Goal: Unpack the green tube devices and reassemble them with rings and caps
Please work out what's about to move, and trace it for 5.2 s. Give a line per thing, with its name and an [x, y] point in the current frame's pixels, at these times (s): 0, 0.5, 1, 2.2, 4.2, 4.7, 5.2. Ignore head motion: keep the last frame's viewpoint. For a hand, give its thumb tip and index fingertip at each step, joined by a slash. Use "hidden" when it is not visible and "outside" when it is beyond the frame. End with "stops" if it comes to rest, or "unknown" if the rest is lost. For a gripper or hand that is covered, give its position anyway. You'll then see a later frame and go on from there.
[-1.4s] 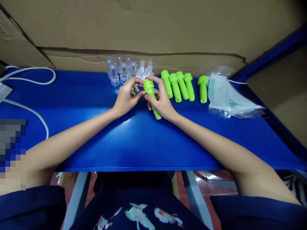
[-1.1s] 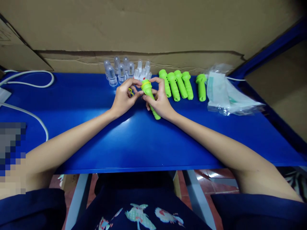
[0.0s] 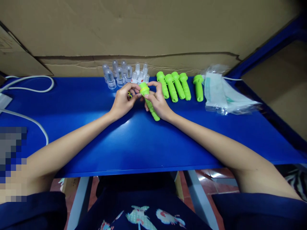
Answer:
green plastic tube device: [149, 102] [146, 99] [147, 101] [147, 100] [145, 97] [146, 95] [153, 87]
left hand: [141, 94]/[140, 91] [140, 86]/[138, 89] [142, 87]/[137, 93] [146, 92]/[139, 91] unknown
right hand: [142, 94]/[147, 87] [137, 98]/[147, 85] [138, 101]/[144, 88] [138, 97]/[147, 86] [140, 95]/[140, 82] [141, 94]/[141, 81] unknown

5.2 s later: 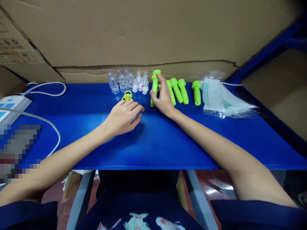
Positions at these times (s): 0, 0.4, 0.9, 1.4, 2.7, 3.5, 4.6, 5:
green plastic tube device: [152, 92] [157, 87] [154, 87] stops
green plastic tube device: hidden hidden hidden [161, 87] [136, 93] [134, 95] [138, 97] [138, 99]
yellow ring: hidden hidden hidden hidden [120, 89] [123, 91] [128, 95] [128, 95]
left hand: [140, 114]/[142, 113] [150, 103]/[150, 103] [150, 105]/[151, 105] [139, 96]/[142, 94] [123, 85]/[121, 84] [126, 90]/[124, 86] [129, 95]/[128, 93] [129, 95]/[128, 93]

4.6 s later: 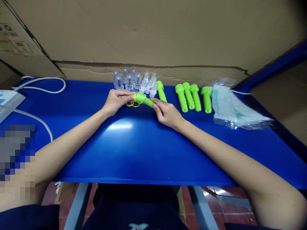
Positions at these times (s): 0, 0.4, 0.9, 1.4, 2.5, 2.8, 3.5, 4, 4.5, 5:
green plastic tube device: [145, 100] [145, 102] [148, 102] [148, 102] [149, 105] stops
yellow ring: [135, 97] [135, 97] [137, 97] [137, 98] [138, 100] stops
left hand: [137, 98]/[135, 95] [138, 98]/[135, 95] [139, 99]/[136, 95] [138, 100]/[136, 95] [141, 107]/[138, 98] [141, 104]/[138, 98] [142, 102]/[138, 99] [142, 101]/[146, 97] [142, 101]/[141, 98] [141, 102]/[138, 97]
right hand: [153, 106]/[147, 100] [148, 106]/[145, 99] [148, 106]/[146, 99] [149, 106]/[146, 99] [149, 108]/[145, 103] [149, 108]/[146, 103] [148, 109]/[146, 104] [147, 109]/[147, 106] stops

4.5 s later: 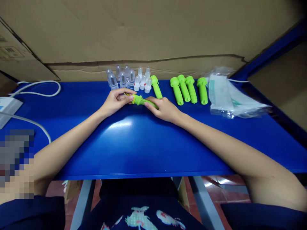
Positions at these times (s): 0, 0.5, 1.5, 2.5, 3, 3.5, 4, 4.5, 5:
green plastic tube device: [144, 102] [144, 102] [145, 103] [140, 98] [144, 102] [145, 108] [149, 107] [150, 110] [152, 110]
yellow ring: [133, 99] [134, 98] [134, 99] [131, 88] [142, 86] [144, 90] [145, 91] [144, 95] [145, 94]
left hand: [136, 98]/[136, 94] [135, 99]/[133, 94] [138, 101]/[137, 96] [134, 90]/[127, 86] [140, 94]/[137, 87] [147, 98]/[139, 89] [149, 98]/[141, 91] [149, 103]/[140, 94] [145, 98]/[139, 96]
right hand: [144, 104]/[144, 103] [144, 104]/[144, 102] [145, 106]/[145, 99] [142, 105]/[138, 96] [138, 111]/[142, 94] [138, 109]/[144, 86] [140, 108]/[148, 91] [143, 108]/[148, 96] [141, 107]/[149, 95]

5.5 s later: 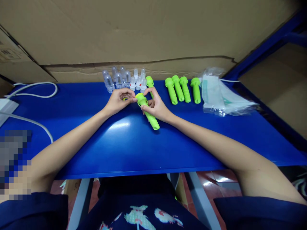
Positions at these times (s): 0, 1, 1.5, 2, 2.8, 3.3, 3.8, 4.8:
left hand: [141, 102]/[135, 99] [140, 99]/[135, 99] [142, 97]/[136, 94] [144, 100]/[137, 95] [144, 98]/[139, 96] [133, 99]/[132, 100] [128, 100]/[130, 102] [135, 100]/[133, 100]
right hand: [138, 109]/[145, 96] [137, 105]/[146, 95] [135, 104]/[144, 93] [135, 105]/[142, 94] [138, 105]/[142, 95] [136, 109]/[137, 97] [136, 109]/[135, 99] [137, 107]/[139, 96]

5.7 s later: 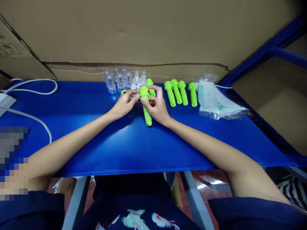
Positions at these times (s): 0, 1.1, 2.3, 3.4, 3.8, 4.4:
green plastic tube device: [146, 106] [140, 109] [133, 110] [132, 105] stops
yellow ring: [144, 92] [140, 95] [142, 98] [140, 92] stops
left hand: [140, 95]/[140, 95] [142, 103]/[144, 97] [141, 104]/[137, 91] [136, 86]/[138, 102] [136, 83]/[141, 102] [136, 84]/[144, 100]
right hand: [139, 99]/[147, 90] [145, 96]/[144, 94] [143, 105]/[147, 107] [141, 100]/[143, 94] [142, 102]/[143, 94] [139, 107]/[142, 96]

